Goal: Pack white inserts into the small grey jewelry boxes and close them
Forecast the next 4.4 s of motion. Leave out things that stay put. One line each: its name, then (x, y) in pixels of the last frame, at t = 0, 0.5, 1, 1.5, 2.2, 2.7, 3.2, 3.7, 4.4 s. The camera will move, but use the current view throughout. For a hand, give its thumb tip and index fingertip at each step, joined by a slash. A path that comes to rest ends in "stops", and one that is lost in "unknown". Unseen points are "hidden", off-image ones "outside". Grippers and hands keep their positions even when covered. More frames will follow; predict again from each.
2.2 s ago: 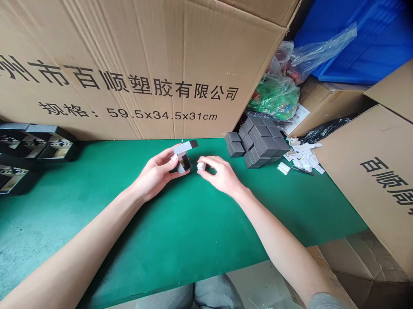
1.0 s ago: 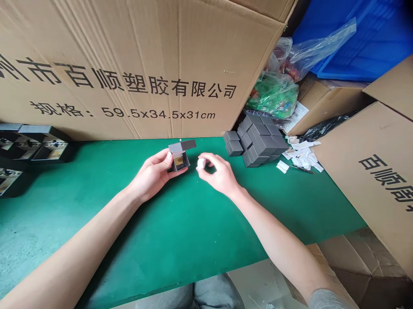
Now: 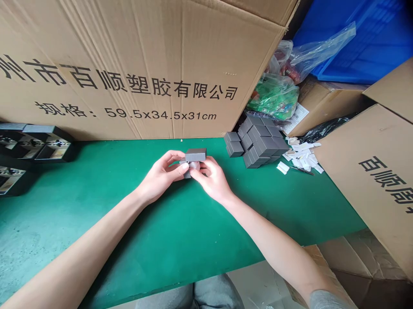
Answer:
white ring insert: (194, 167) (192, 168) (191, 168) (188, 165) (189, 164) (189, 165) (190, 164) (186, 163) (191, 170)
left hand: (189, 165)/(186, 159) (190, 165)/(188, 160) (188, 160)/(186, 159) (185, 158)/(187, 159) (188, 170)/(190, 157) (189, 171)/(190, 161) (189, 168)/(191, 161) (184, 161)/(188, 154) (189, 169)/(188, 157)
right hand: (191, 169)/(189, 160) (189, 172)/(186, 164) (189, 175)/(189, 161) (192, 174)/(186, 167) (193, 173)/(186, 168) (193, 174)/(184, 170) (192, 175)/(186, 171) (193, 172)/(193, 168) (195, 166)/(196, 166)

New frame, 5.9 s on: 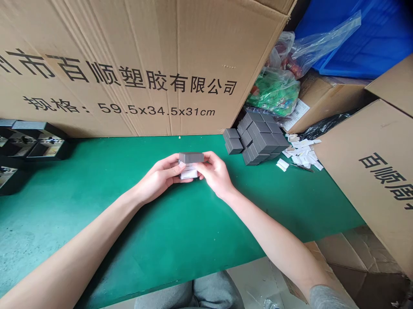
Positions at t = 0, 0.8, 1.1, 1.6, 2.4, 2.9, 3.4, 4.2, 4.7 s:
small grey hinged jewelry box: (190, 165) (189, 163) (190, 164) (190, 167) (188, 166) (189, 164) (190, 160) (187, 158) (180, 153)
white ring insert: (188, 172) (188, 168) (189, 169) (188, 174) (187, 173) (188, 171) (189, 166) (193, 164) (194, 168)
left hand: (186, 164)/(195, 157) (189, 165)/(195, 156) (191, 167)/(196, 158) (190, 164)/(192, 165) (188, 161)/(196, 160) (189, 160)/(194, 159) (186, 160)/(189, 156) (186, 163)/(183, 151) (179, 156)/(177, 146)
right hand: (192, 162)/(197, 161) (194, 166)/(193, 167) (195, 168)/(193, 166) (194, 170)/(190, 167) (192, 165)/(191, 160) (194, 163)/(197, 159) (191, 168)/(188, 164) (192, 166)/(199, 155) (195, 172)/(191, 164)

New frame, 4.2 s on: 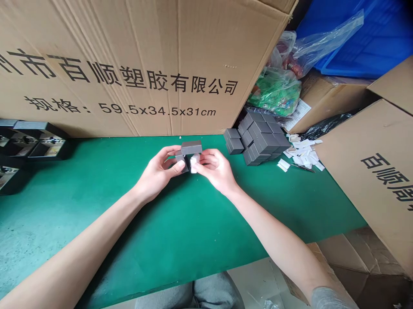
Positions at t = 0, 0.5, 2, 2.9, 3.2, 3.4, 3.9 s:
small grey hinged jewelry box: (188, 158) (181, 153) (181, 152) (181, 152) (189, 157) stops
left hand: (186, 163)/(184, 151) (180, 156)/(178, 146) (176, 152)/(181, 146) (177, 152)/(182, 146) (185, 161)/(186, 150) (189, 166)/(189, 152) (189, 165)/(187, 153)
right hand: (193, 166)/(200, 155) (196, 172)/(191, 165) (195, 172)/(191, 166) (194, 171)/(193, 165) (195, 162)/(201, 158) (194, 164)/(199, 160) (190, 167)/(189, 158)

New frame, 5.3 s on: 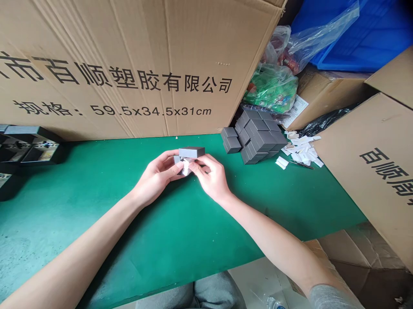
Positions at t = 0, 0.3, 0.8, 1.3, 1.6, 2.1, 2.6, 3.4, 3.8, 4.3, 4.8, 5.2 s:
left hand: (185, 163)/(186, 154) (182, 160)/(184, 154) (182, 162)/(185, 156) (181, 161)/(186, 156) (184, 162)/(187, 155) (181, 162)/(186, 153) (180, 159)/(186, 154) (182, 160)/(189, 151) (188, 177)/(190, 152) (190, 173)/(188, 151) (189, 175)/(189, 152) (186, 170)/(188, 151)
right hand: (190, 163)/(186, 159) (191, 163)/(187, 165) (188, 166)/(186, 168) (189, 163)/(190, 163) (190, 162)/(191, 163) (182, 175)/(183, 159) (188, 177)/(185, 166) (188, 173)/(185, 167) (190, 173)/(186, 166) stops

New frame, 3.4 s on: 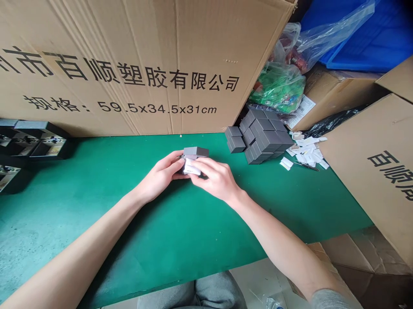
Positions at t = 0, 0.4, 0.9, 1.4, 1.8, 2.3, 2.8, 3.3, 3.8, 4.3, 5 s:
small grey hinged jewelry box: (192, 160) (193, 158) (193, 157) (193, 156) (193, 156) (192, 157) (193, 159) (191, 157) (184, 155) (184, 156) (185, 160)
white ring insert: (192, 167) (194, 165) (193, 164) (193, 163) (191, 162) (191, 164) (190, 164) (188, 164) (183, 161) (182, 163) (183, 165)
left hand: (187, 158)/(194, 149) (192, 175)/(194, 151) (195, 172)/(192, 149) (193, 173)/(193, 150) (190, 168)/(192, 149) (189, 171)/(194, 151) (188, 163)/(194, 150) (187, 161)/(194, 151) (183, 157)/(189, 156) (186, 157)/(188, 162) (190, 159)/(189, 164)
right hand: (192, 172)/(189, 166) (194, 171)/(190, 164) (196, 169)/(187, 163) (197, 168)/(190, 163) (196, 168)/(190, 165) (195, 171)/(190, 166) (194, 173)/(186, 165) (186, 176)/(184, 166) (194, 175)/(188, 170) (189, 180)/(181, 173) (187, 181)/(182, 179)

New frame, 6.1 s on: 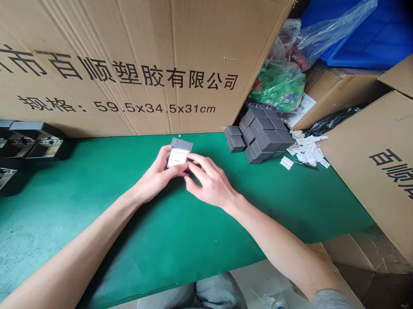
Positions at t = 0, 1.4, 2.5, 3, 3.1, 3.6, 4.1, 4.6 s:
small grey hinged jewelry box: (179, 154) (187, 163) (185, 162) (183, 160) (183, 159) (181, 157) (185, 154) (188, 155)
white ring insert: (177, 160) (184, 170) (185, 169) (184, 172) (186, 173) (200, 160) (198, 160) (196, 161)
left hand: (186, 163)/(183, 152) (194, 177)/(189, 157) (181, 157)/(191, 154) (180, 156)/(189, 153) (180, 155)/(189, 153) (176, 156)/(186, 150) (178, 151)/(182, 151) (182, 153)/(185, 155)
right hand: (188, 177)/(181, 166) (192, 169)/(185, 166) (188, 175)/(184, 165) (189, 179)/(182, 165) (191, 178)/(183, 164) (198, 166)/(199, 158) (197, 167)/(197, 158) (196, 170)/(195, 158)

